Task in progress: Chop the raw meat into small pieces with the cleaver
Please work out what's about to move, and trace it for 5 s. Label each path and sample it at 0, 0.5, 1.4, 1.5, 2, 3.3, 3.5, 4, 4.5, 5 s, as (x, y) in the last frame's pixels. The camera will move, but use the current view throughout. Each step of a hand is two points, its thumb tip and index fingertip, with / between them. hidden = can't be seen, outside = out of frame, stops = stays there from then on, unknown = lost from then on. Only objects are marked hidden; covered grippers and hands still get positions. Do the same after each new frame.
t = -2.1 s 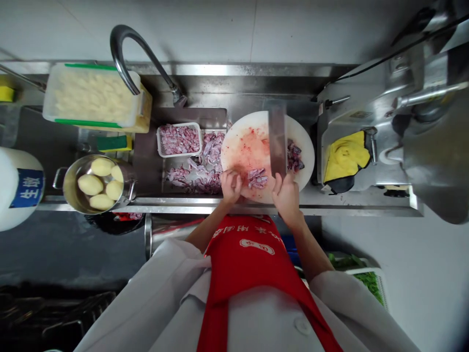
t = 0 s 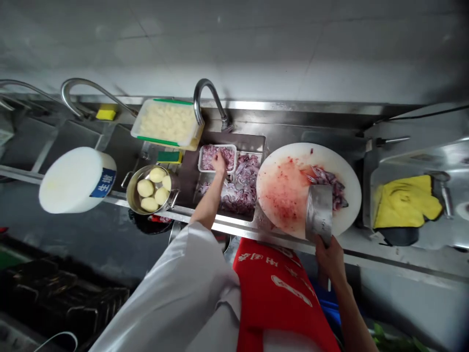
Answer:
steel cleaver: (320, 215) (306, 221) (322, 205) (324, 208) (316, 185) (312, 179) (310, 179) (322, 181) (308, 203) (309, 216)
strip of raw meat: hidden hidden (298, 202) (298, 204) (299, 201) (301, 203) (301, 203) (304, 207) (293, 212) (290, 215)
handful of raw meat strips: hidden hidden hidden hidden hidden (250, 199) (246, 184) (276, 177) stops
right hand: (316, 236)/(317, 238) (303, 235)/(306, 239) (326, 230)/(325, 229) (328, 230)/(327, 229) (323, 209)/(323, 207) (314, 202)/(316, 200) (314, 201)/(315, 199) (324, 205)/(324, 202) (321, 228)/(319, 226) (319, 246)/(319, 246)

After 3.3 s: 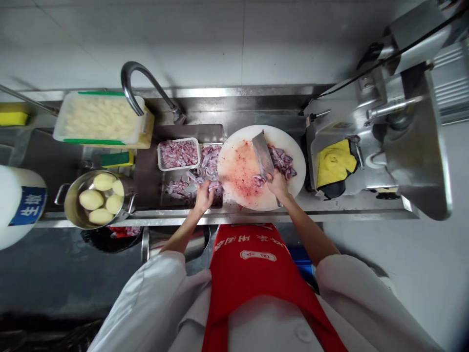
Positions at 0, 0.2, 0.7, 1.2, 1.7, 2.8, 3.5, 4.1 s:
steel cleaver: (264, 156) (263, 157) (271, 156) (263, 178) (264, 189) (262, 188) (279, 185) (277, 189)
strip of raw meat: (259, 180) (259, 180) (262, 183) (254, 189) (252, 193) (242, 193) (227, 193) (245, 185)
handful of raw meat strips: (213, 186) (205, 172) (234, 160) stops
left hand: (216, 186)/(214, 188) (209, 167)/(211, 171) (265, 190)/(263, 187) (249, 197)/(248, 199) (248, 203)/(248, 202) (235, 201)/(236, 201) (232, 194)/(234, 194) (246, 187)/(250, 183)
right hand: (269, 176)/(271, 174) (268, 176)/(270, 174) (276, 176)/(276, 175) (275, 197)/(275, 195) (274, 212)/(275, 212) (275, 210)/(277, 210) (289, 201)/(291, 202) (289, 209)/(289, 210)

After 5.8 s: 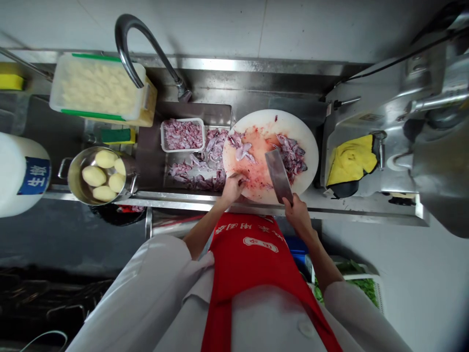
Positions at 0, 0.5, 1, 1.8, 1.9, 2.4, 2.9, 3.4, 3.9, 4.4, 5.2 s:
steel cleaver: (279, 177) (295, 186) (275, 186) (257, 151) (254, 143) (241, 141) (236, 144) (281, 160) (257, 148) (253, 152) (283, 168)
strip of raw meat: (241, 180) (248, 178) (207, 133) hidden hidden hidden hidden hidden hidden hidden hidden
handful of raw meat strips: (240, 147) (240, 147) (240, 147) (232, 162) (231, 163) (221, 169) (225, 172) (244, 153) (233, 170) (229, 168) (252, 168)
left hand: (246, 182)/(249, 182) (250, 180)/(253, 179) (216, 135)/(210, 136) (237, 170)/(231, 166) (237, 172)/(231, 167) (229, 176)/(225, 175) (231, 177)/(226, 178) (245, 152)/(243, 151) (227, 172)/(223, 172) (222, 167)/(217, 169) (238, 175)/(241, 168)
right hand: (285, 199)/(285, 199) (294, 208)/(293, 209) (279, 207)/(279, 208) (261, 172)/(262, 171) (256, 165)/(256, 164) (246, 161)/(247, 159) (244, 162)/(245, 161) (283, 179)/(284, 177) (265, 169)/(266, 168) (261, 174)/(262, 173) (286, 187)/(287, 186)

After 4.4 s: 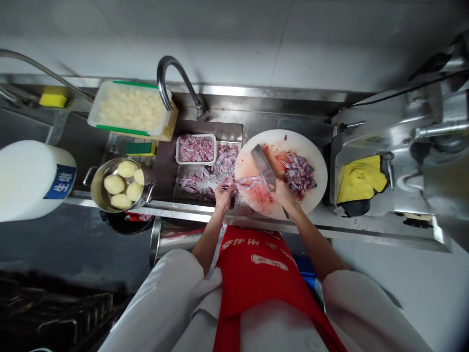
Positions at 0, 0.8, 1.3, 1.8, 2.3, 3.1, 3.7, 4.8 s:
steel cleaver: (264, 168) (293, 185) (262, 169) (271, 196) (294, 175) (297, 195) (296, 168) (275, 163)
handful of raw meat strips: (242, 183) (263, 184) (257, 184) (260, 185) (275, 182) (275, 187) (275, 189) (265, 193)
left hand: (236, 182)/(230, 183) (249, 189)/(252, 183) (252, 191)/(251, 191) (254, 187)/(255, 182) (251, 170)/(250, 172) (267, 198)/(271, 196) (264, 194)/(266, 193) (259, 204)/(261, 204)
right hand: (271, 189)/(272, 188) (297, 203)/(297, 202) (269, 188)/(270, 187) (275, 214)/(277, 211) (294, 199)/(294, 198) (299, 218)/(299, 218) (289, 195)/(289, 194) (279, 187)/(279, 183)

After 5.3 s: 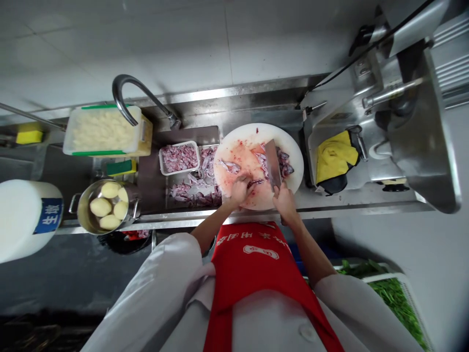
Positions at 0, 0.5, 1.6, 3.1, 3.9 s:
steel cleaver: (273, 166) (257, 158) (243, 189) (273, 194) (272, 188)
handful of raw meat strips: (253, 183) (246, 185) (241, 199) (161, 154) hidden
pale sinewy strip of raw meat: (231, 166) (231, 166) (231, 166) (231, 166) (247, 171)
left hand: (254, 183)/(252, 182) (238, 193)/(239, 191) (241, 201)/(242, 199) (165, 146)/(164, 150) (246, 171)/(247, 170)
right hand: (276, 188)/(277, 186) (260, 186)/(262, 184) (256, 208)/(258, 206) (276, 213)/(279, 215) (280, 207)/(280, 208)

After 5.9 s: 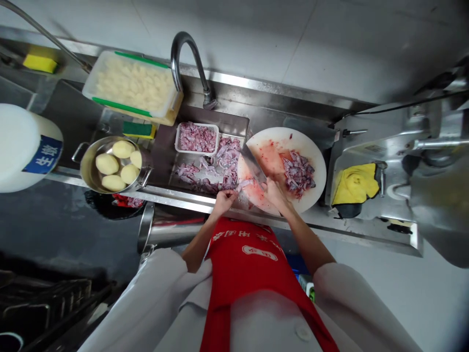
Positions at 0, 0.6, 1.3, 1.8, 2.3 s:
steel cleaver: (254, 166) (264, 170) (260, 164) (259, 168) (319, 196)
pale sinewy strip of raw meat: (245, 184) (247, 184) (249, 185) (239, 185) (269, 183)
left hand: (240, 191)/(238, 197) (246, 188)/(243, 193) (247, 186)/(243, 187) (244, 185)/(243, 187) (275, 189)/(276, 187)
right hand: (264, 185)/(265, 183) (270, 188)/(271, 187) (269, 184)/(270, 182) (266, 187)/(267, 186) (308, 211)/(308, 211)

